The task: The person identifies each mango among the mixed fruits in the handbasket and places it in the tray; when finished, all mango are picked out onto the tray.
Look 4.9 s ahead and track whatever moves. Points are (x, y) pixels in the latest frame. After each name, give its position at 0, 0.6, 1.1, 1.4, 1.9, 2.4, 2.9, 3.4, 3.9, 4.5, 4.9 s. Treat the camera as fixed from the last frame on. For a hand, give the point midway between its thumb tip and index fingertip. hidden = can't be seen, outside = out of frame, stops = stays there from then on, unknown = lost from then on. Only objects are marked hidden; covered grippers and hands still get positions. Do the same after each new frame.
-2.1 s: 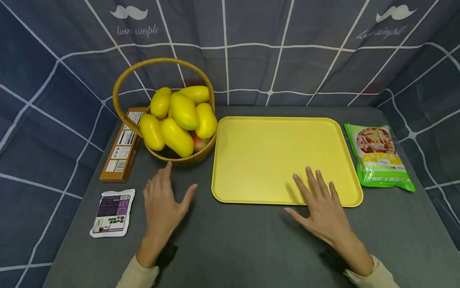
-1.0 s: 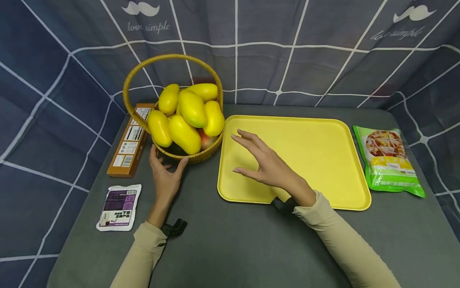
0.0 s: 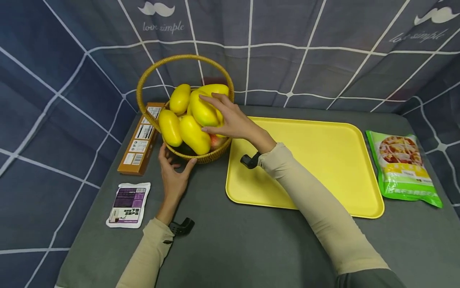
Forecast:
yellow mango: (203, 109) (203, 110) (205, 109) (209, 111) (217, 117) (237, 118) (251, 128) (249, 132) stops
right hand: (198, 112) (195, 111) (197, 111) (201, 114) (209, 120) (231, 121) (244, 129) (243, 133) stops

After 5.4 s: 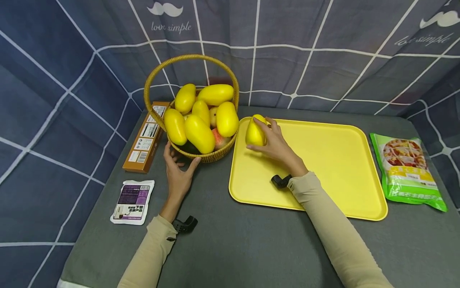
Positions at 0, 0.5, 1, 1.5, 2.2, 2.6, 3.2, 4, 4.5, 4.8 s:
yellow mango: (227, 119) (227, 119) (226, 120) (223, 123) (229, 123) (243, 125) (274, 129) (281, 133) stops
right hand: (249, 132) (233, 122) (223, 121) (217, 125) (223, 126) (238, 128) (270, 130) (278, 134) stops

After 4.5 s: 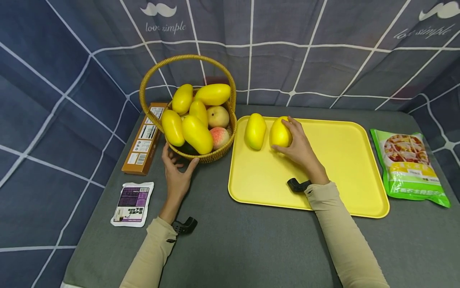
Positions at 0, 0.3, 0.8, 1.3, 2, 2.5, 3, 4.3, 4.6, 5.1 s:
yellow mango: (197, 134) (197, 134) (197, 134) (197, 134) (197, 134) (201, 131) (212, 129) (267, 121) (288, 122) (307, 127)
right hand: (277, 133) (277, 133) (277, 132) (235, 135) (193, 143) (196, 137) (206, 135) (264, 126) (287, 125) (306, 128)

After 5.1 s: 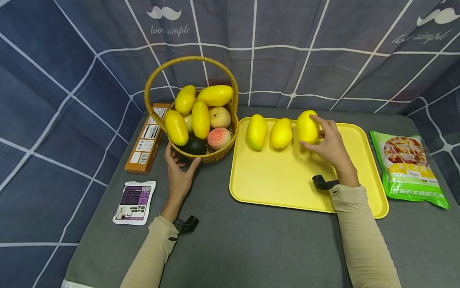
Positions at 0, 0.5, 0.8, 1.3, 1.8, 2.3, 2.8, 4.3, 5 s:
yellow mango: (201, 119) (201, 119) (201, 119) (201, 119) (201, 119) (201, 119) (201, 119) (190, 120) (192, 119)
right hand: (306, 129) (307, 132) (306, 133) (306, 132) (307, 132) (301, 129) (244, 133) (193, 124) (193, 124)

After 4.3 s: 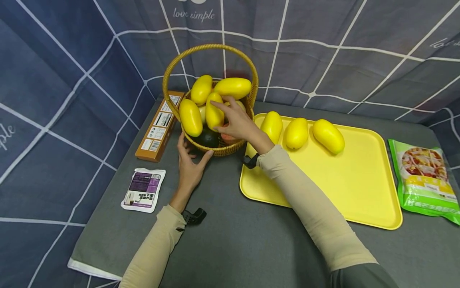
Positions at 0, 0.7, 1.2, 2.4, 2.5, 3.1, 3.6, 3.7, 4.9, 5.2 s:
yellow mango: (214, 111) (216, 110) (220, 109) (250, 136) (252, 140) (267, 164) (263, 167) (263, 167) (258, 168) (258, 168)
right hand: (208, 115) (209, 116) (214, 115) (245, 145) (248, 148) (263, 172) (260, 174) (259, 174) (261, 175) (253, 174)

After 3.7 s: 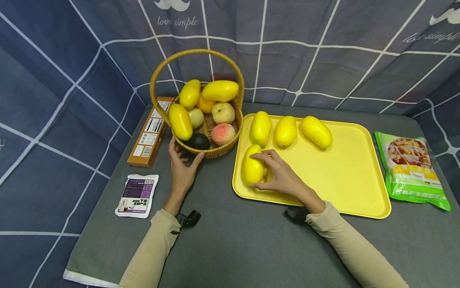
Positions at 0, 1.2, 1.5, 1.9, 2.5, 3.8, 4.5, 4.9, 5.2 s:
yellow mango: (180, 122) (180, 122) (180, 122) (180, 122) (180, 122) (180, 122) (188, 121) (195, 122) (203, 123)
right hand: (250, 173) (252, 174) (244, 173) (247, 173) (226, 147) (171, 124) (181, 124) (191, 125) (199, 128)

